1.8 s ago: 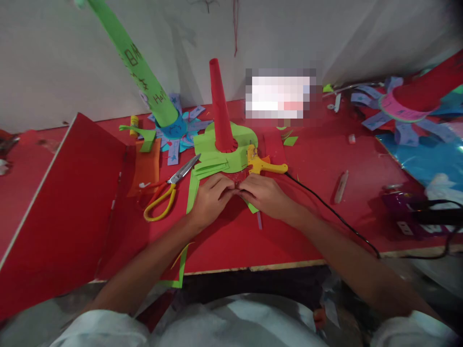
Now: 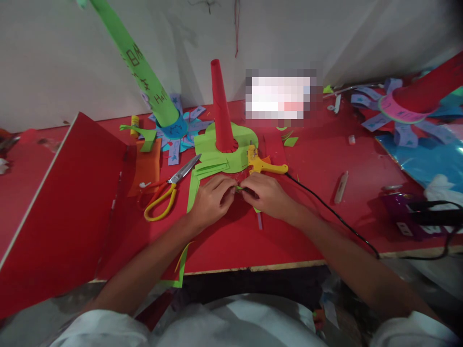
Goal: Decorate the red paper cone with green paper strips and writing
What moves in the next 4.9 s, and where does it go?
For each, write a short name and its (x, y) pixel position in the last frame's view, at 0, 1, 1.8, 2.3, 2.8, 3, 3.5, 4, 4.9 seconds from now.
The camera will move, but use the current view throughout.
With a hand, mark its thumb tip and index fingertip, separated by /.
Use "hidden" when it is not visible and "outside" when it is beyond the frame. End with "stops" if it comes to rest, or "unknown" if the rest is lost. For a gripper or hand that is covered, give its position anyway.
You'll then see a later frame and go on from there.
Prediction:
short green paper strip: (245, 196) (255, 193) (241, 189) (221, 181) (217, 190) stops
left hand: (234, 190)/(239, 187) (218, 171)/(220, 162) (243, 193)/(237, 193) (213, 183)/(219, 183) (207, 178)/(219, 179) (207, 179)/(219, 179) (207, 171)/(214, 163) (213, 172)/(213, 161) (210, 173)/(212, 161)
right hand: (243, 191)/(242, 194) (245, 179)/(245, 181) (241, 185)/(246, 185) (275, 159)/(267, 159) (267, 170)/(266, 161) (274, 165)/(271, 156) (281, 168)/(272, 154) (268, 169)/(266, 160) (254, 176)/(250, 167)

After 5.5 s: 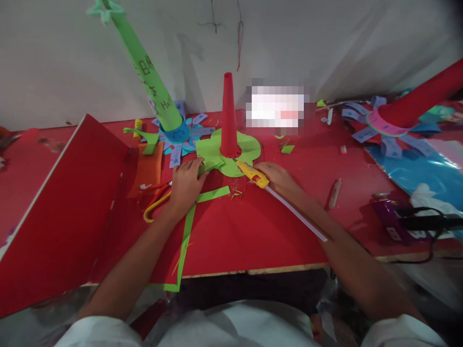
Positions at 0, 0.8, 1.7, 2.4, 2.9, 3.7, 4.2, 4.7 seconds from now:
red paper cone with green flower base: (229, 132) (229, 132) (231, 145) stops
yellow hot glue gun: (254, 174) (258, 170) (261, 167) (259, 174) (259, 175) (253, 183) (253, 182) (257, 181)
short green paper strip: (214, 194) (214, 194) (214, 194) (220, 192) (223, 190) (211, 186) (217, 181) (212, 168)
bunch of green paper strips: (211, 165) (198, 172) stops
left hand: (206, 171)/(206, 161) (225, 184)/(228, 176) (222, 185)/(230, 186) (231, 197)/(218, 188) (227, 194)/(220, 188) (220, 175)/(214, 175) (214, 175)/(216, 170) (216, 173)/(213, 172)
right hand: (253, 181)/(250, 173) (255, 175)/(256, 171) (258, 173)/(259, 168) (256, 180)/(260, 176) (256, 179)/(261, 177) (252, 188)/(260, 186) (253, 187)/(262, 186) (256, 186)/(266, 184)

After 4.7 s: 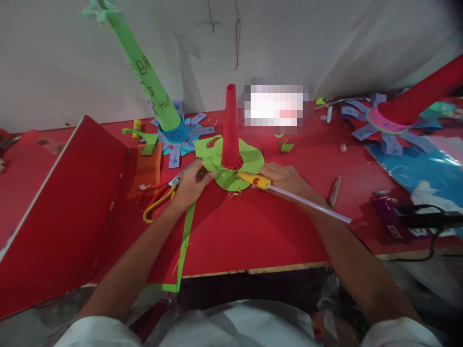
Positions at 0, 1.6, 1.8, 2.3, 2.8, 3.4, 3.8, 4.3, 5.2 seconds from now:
short green paper strip: (210, 168) (234, 181) (235, 183) (237, 186) (238, 191) stops
left hand: (214, 173)/(212, 171) (228, 183)/(232, 179) (228, 185)/(232, 183) (232, 188)/(232, 188) (241, 198)/(234, 191) (235, 194)/(236, 188) (237, 197)/(235, 185) stops

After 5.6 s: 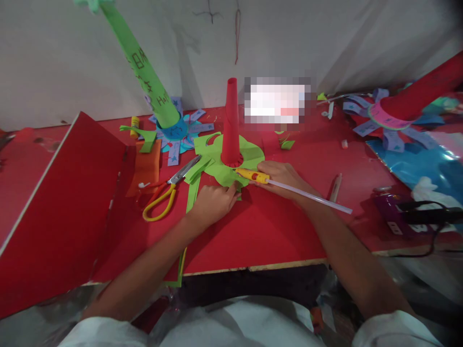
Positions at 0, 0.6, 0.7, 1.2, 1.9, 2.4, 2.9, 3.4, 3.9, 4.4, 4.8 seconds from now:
red paper cone with green flower base: (231, 140) (233, 141) (235, 141) (229, 129) (236, 143) (229, 146) stops
yellow hot glue gun: (255, 176) (274, 159) (275, 158) (286, 156) (277, 169) (276, 171) (265, 176) (254, 181) (254, 181) (258, 180) (257, 180)
short green paper strip: (238, 191) (238, 187) (237, 188) (252, 178) hidden hidden (255, 160) stops
short green paper strip: hidden hidden hidden hidden hidden hidden (202, 190) (205, 178) (203, 173) (200, 170) (205, 171)
left hand: (238, 194)/(235, 182) (236, 134)/(230, 118) (239, 131)/(234, 120) (238, 119)/(227, 113) (253, 133)/(235, 125) (219, 158)/(212, 149) (210, 193)/(210, 188) (204, 179)/(201, 180) (204, 173)/(201, 174) (198, 165)/(201, 168) (200, 169)/(201, 168)
right hand: (253, 180)/(263, 180) (265, 165)/(275, 166) (267, 162)/(276, 163) (273, 159)/(280, 159) (268, 171)/(275, 168) (267, 175)/(274, 170) (260, 183)/(265, 179) (250, 188)/(261, 184) (250, 188)/(262, 183) stops

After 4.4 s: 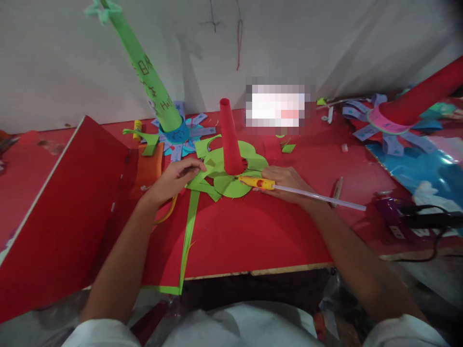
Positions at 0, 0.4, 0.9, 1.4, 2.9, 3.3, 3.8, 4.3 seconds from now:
short green paper strip: (202, 173) (207, 174) (202, 171) (231, 187) (235, 194) (235, 195) stops
left hand: (200, 169)/(203, 172) (202, 173)/(203, 171) (210, 171)/(207, 168) (223, 186)/(229, 190) (230, 193)/(233, 194) (230, 194)/(232, 194) (237, 202)/(230, 196) (236, 200)/(231, 196)

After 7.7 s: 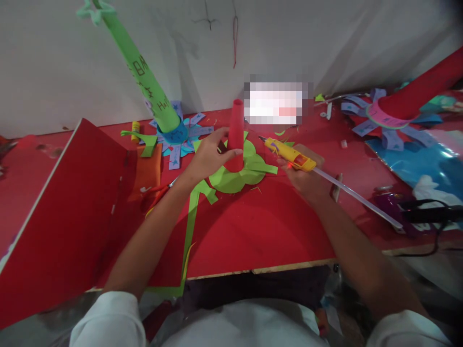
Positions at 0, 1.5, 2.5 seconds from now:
yellow hot glue gun: (292, 155) (261, 181) (261, 180)
short green paper strip: (245, 137) (228, 136) (228, 136)
short green paper strip: (267, 169) (264, 152) (264, 152)
left hand: (242, 150)/(235, 138) (214, 195)/(208, 190) (213, 193)/(205, 189)
right hand: (277, 159)/(286, 165) (258, 185)/(267, 183) (259, 185)/(266, 183)

